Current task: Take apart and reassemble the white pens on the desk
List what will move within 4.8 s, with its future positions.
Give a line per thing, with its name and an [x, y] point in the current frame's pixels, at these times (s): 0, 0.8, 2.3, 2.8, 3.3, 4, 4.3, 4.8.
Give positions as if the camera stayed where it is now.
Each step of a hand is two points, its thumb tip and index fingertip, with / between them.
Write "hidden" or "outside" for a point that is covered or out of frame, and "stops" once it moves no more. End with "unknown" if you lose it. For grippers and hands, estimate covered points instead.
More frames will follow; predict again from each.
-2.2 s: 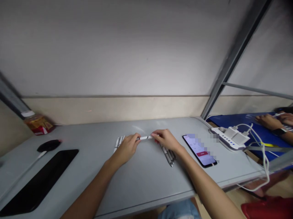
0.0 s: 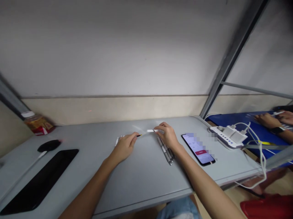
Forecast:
white pen with grey grip: [139, 135] [141, 138] [140, 139] [140, 138] [139, 138] [140, 140] [142, 136] [163, 139]
left hand: [137, 138]/[140, 136] [140, 140]/[141, 143] [138, 140]/[139, 143] [137, 140]/[139, 142] [137, 139]/[137, 144] [135, 139]/[136, 144] [139, 140]/[139, 141] [133, 140]/[132, 142]
right hand: [157, 132]/[154, 130] [149, 136]/[148, 138] [150, 139]/[150, 137] [150, 139]/[149, 139] [149, 139]/[146, 136] [149, 139]/[151, 147] [151, 132]/[151, 134] [164, 122]/[164, 121]

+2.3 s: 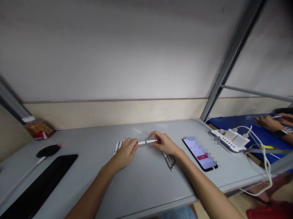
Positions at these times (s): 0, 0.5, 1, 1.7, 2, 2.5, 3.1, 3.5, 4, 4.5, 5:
white pen with grey grip: [141, 143] [141, 143] [140, 142] [141, 144] [143, 140] [164, 143] [165, 143] [165, 144] [160, 144] [159, 151] [161, 155]
left hand: [138, 145]/[139, 147] [138, 144]/[139, 147] [137, 143]/[137, 148] [136, 144]/[136, 149] [140, 145]/[139, 145] [133, 144]/[132, 147] [128, 143]/[127, 143] [128, 143]/[127, 141] [123, 143]/[123, 142] [126, 143]/[125, 143] [131, 145]/[131, 145]
right hand: [151, 143]/[150, 141] [151, 144]/[150, 143] [149, 143]/[146, 140] [150, 144]/[151, 152] [152, 137]/[152, 138] [164, 126]/[164, 125] [163, 126]/[162, 125] [162, 126]/[162, 128] [157, 133]/[154, 130] [153, 140]/[154, 138] [151, 146]/[154, 142]

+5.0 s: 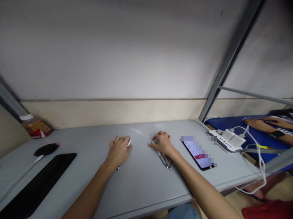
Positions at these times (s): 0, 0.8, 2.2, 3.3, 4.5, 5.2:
white pen with grey grip: [125, 152] [128, 151] [140, 140] stops
left hand: [130, 145]/[130, 144] [131, 147]/[132, 145] [139, 142]/[141, 142] [134, 141]/[135, 146] [136, 142]/[137, 141] [138, 142]/[138, 145]
right hand: [150, 145]/[153, 141] [152, 145]/[152, 142] [151, 134]/[152, 142] [150, 136]/[151, 146] [149, 140]/[147, 138] [149, 142]/[147, 141]

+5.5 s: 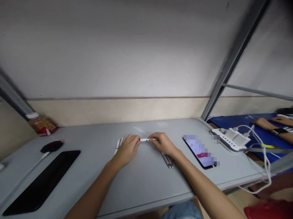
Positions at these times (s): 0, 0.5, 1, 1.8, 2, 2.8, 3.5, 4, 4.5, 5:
right hand: [150, 140]/[148, 140] [154, 140]/[150, 137] [159, 136]/[157, 133] [151, 140]/[147, 138] [151, 140]/[148, 137] [152, 139]/[152, 139] [151, 140]/[151, 136] [152, 137]/[153, 144] [152, 139]/[151, 138] [150, 142]/[147, 136]

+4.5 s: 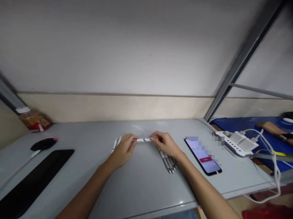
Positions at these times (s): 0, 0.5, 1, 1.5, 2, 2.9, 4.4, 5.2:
white pen with grey grip: [139, 140] [137, 139] [137, 142] [140, 140] [164, 143] [162, 144] [161, 159] [162, 166]
white pen with grey grip: [118, 144] [118, 144] [118, 144] [118, 144] hidden hidden hidden [136, 148]
left hand: [137, 140]/[139, 141] [136, 140]/[137, 142] [133, 141]/[134, 148] [139, 142]/[141, 142] [123, 141]/[125, 138] [122, 143]/[123, 140] [125, 144]/[129, 140] [143, 145]/[144, 144]
right hand: [151, 140]/[151, 139] [149, 143]/[147, 137] [148, 142]/[148, 149] [154, 133]/[150, 139] [163, 126]/[162, 123] [160, 128]/[158, 126] [152, 147]/[154, 141] [147, 142]/[147, 144]

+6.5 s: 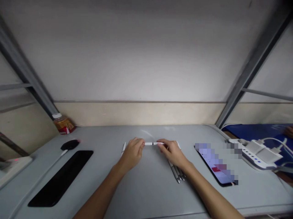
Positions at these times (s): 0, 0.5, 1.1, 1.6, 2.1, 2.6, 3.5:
left hand: [144, 144]/[145, 149] [147, 146]/[148, 147] [148, 147]/[149, 147] [148, 146]/[151, 146] [147, 146]/[150, 146] stops
right hand: [160, 145]/[158, 147] [161, 145]/[160, 148] [160, 146]/[159, 149] [165, 145]/[161, 143] [165, 143]/[160, 141] [161, 144]/[158, 144] [162, 146]/[161, 143]

